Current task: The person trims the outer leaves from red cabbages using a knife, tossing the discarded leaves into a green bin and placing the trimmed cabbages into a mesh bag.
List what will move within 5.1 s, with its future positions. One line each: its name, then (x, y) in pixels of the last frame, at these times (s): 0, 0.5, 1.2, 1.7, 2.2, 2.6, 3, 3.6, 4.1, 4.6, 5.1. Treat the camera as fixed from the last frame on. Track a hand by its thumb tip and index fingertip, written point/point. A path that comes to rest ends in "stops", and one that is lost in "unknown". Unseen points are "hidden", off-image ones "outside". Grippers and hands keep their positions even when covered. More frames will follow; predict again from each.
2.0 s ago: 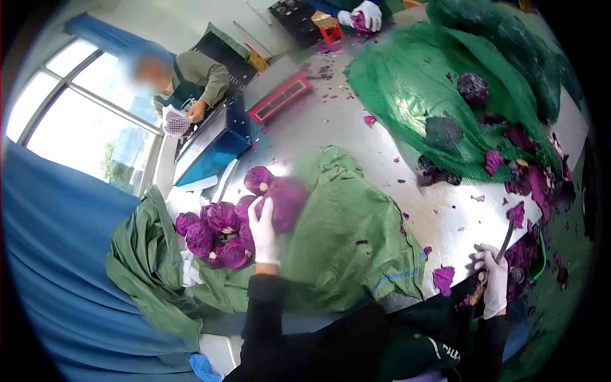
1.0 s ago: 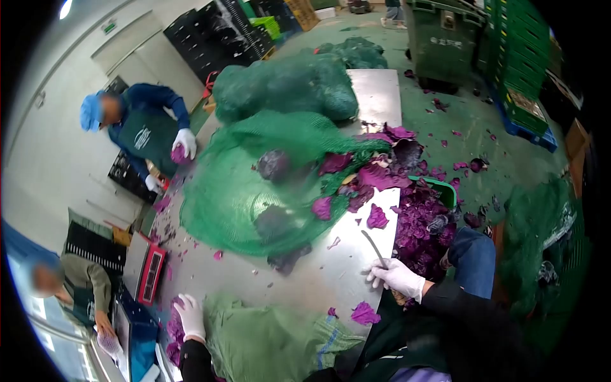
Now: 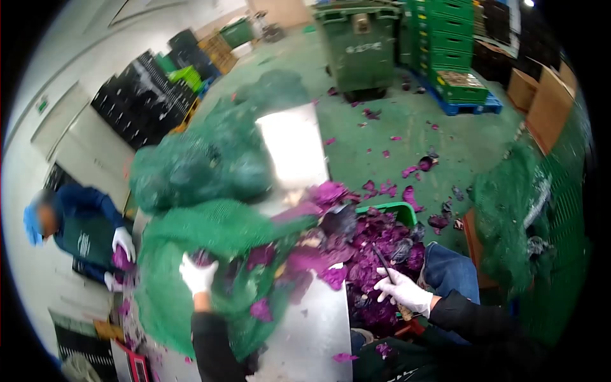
curved knife: (386, 267) (359, 307) (367, 341) (347, 336) (348, 348) (353, 304) (336, 345) (345, 334) (350, 358) (352, 343) (352, 311)
red cabbage: (201, 262) (315, 334) (340, 349) (333, 363) (334, 352) (339, 353) (330, 355) (339, 351) stops
left hand: (215, 266)/(183, 255) (330, 349)/(297, 313) (360, 358)/(328, 334) (355, 377)/(312, 350) (356, 361)/(312, 341) (356, 359)/(321, 341) (351, 366)/(307, 350) (358, 359)/(319, 342) (359, 360)/(321, 348) (363, 362)/(324, 347) (353, 362)/(326, 346)
right hand: (379, 286)/(378, 272) (366, 329)/(360, 320) (382, 350)/(380, 344) (357, 351)/(351, 346) (361, 354)/(352, 336) (362, 311)/(355, 301) (356, 352)/(344, 334) (357, 338)/(349, 324) (363, 364)/(357, 341) (349, 361)/(351, 332) (356, 322)/(358, 315)

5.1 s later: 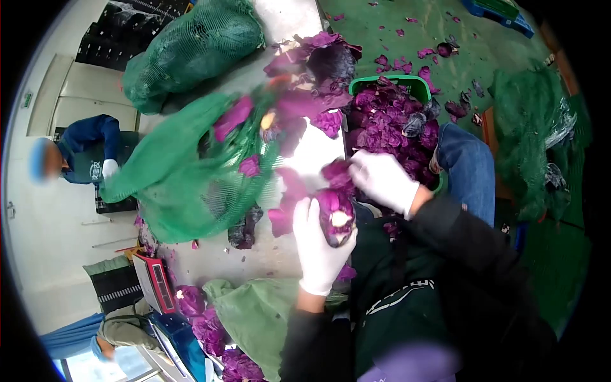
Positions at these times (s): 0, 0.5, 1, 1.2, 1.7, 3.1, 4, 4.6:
curved knife: (348, 162) (333, 192) (335, 182) (341, 160) (321, 233) (326, 217) (297, 216) (326, 189)
red cabbage: (332, 216) (322, 222) (324, 219) (313, 225) (321, 235) (313, 239) stops
left hand: (349, 230)/(314, 201) (334, 243)/(298, 204) (345, 232)/(304, 210) (339, 232)/(286, 219) (344, 239)/(300, 219) (337, 250)/(283, 227) (335, 254)/(285, 226) (332, 256)/(295, 217)
right hand: (353, 176)/(355, 170) (327, 205)/(326, 185) (344, 188)/(337, 181) (353, 173)/(344, 162) (345, 240)/(330, 210) (329, 243)/(336, 224) (321, 240)/(311, 215) (344, 207)/(345, 197)

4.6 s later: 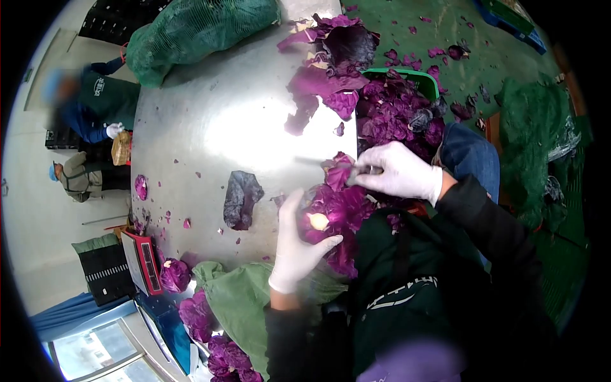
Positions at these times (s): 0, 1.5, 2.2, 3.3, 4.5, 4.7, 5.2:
curved knife: (339, 165) (375, 98) (378, 145) (356, 185) (382, 142) (407, 94) (399, 94)
red cabbage: (325, 217) (312, 210) (336, 200) (347, 208) (356, 202) (351, 203) (336, 203)
left hand: (339, 239)/(303, 193) (321, 213)/(287, 198) (356, 210)/(307, 185) (359, 224)/(345, 171) (371, 220)/(332, 174) (337, 221)/(328, 177) (361, 204)/(325, 182)
right hand: (358, 186)/(358, 177) (376, 144)/(384, 107) (374, 173)/(365, 139) (370, 197)/(362, 179) (406, 156)/(404, 151) (411, 115)/(415, 104) (408, 124)/(410, 107)

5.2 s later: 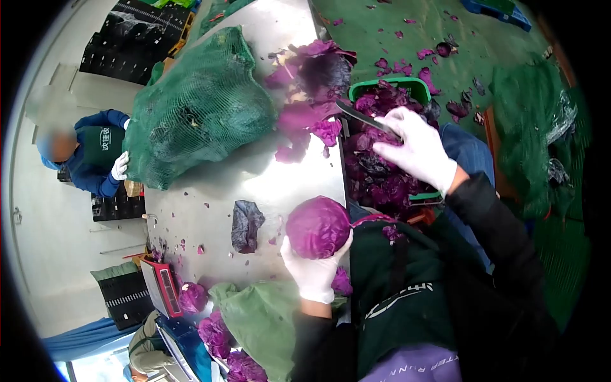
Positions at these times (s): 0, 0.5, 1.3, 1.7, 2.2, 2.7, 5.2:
curved knife: (368, 119) (341, 209) (324, 224) (327, 218) (330, 178) (327, 178) hidden
left hand: (339, 228)/(308, 210) (284, 236)/(303, 215) (279, 237)/(305, 214) (275, 233)/(300, 208) (277, 234)/(309, 205) (289, 237)/(327, 213) unknown
right hand: (379, 147)/(381, 130) (349, 237)/(338, 199) (347, 215)/(339, 205) (336, 224)/(331, 204) (340, 213)/(330, 182) (332, 204)/(319, 180) unknown

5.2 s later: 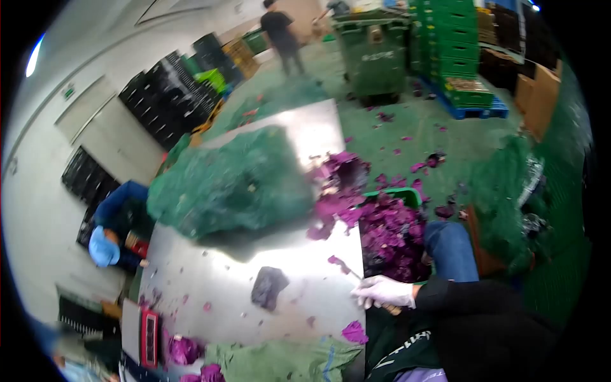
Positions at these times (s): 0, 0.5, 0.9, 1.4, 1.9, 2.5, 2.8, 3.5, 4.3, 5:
curved knife: hidden (361, 262) (414, 222) (411, 224) (415, 233) (405, 235) (409, 237) (325, 171) hidden hidden
full green mesh sack of cabbages: (232, 186) (232, 186) (232, 186) (232, 186) (231, 193) (231, 189) (231, 186) (245, 222) (235, 230) (242, 223)
pile of purple cabbage leaves: (338, 191) (338, 191) (344, 176) (362, 168) hidden hidden hidden hidden hidden hidden

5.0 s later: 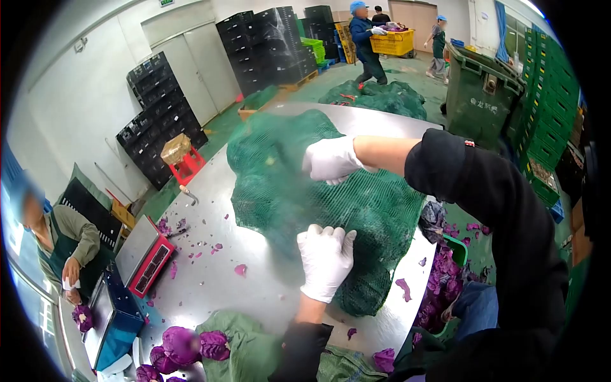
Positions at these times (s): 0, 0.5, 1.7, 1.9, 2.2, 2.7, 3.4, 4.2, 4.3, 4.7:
curved knife: hidden (350, 191) (375, 190) (415, 207) (400, 185) (425, 207) (432, 287) (436, 263) (432, 268) (424, 304)
full green mesh sack of cabbages: (323, 202) (336, 206) (359, 197) (362, 202) (365, 199) (366, 201) (357, 207) (389, 207) (395, 207) (401, 206)
left hand: (353, 231)/(342, 244) (354, 236)/(344, 248) (353, 239)/(345, 248) (353, 240)/(345, 248) (354, 240)/(346, 251) (338, 254)/(333, 264) (312, 293)/(308, 287) (406, 263)/(405, 262) (412, 262)/(410, 263) (407, 275)/(407, 276)
right hand: (319, 176)/(325, 181) (383, 198)/(361, 191) (401, 199)/(381, 190) (439, 214)/(419, 207) (422, 200)/(406, 188) (445, 222)/(430, 211) (447, 297)/(436, 283) (443, 283)/(437, 266) (439, 289)/(435, 271) (433, 315)/(427, 298)

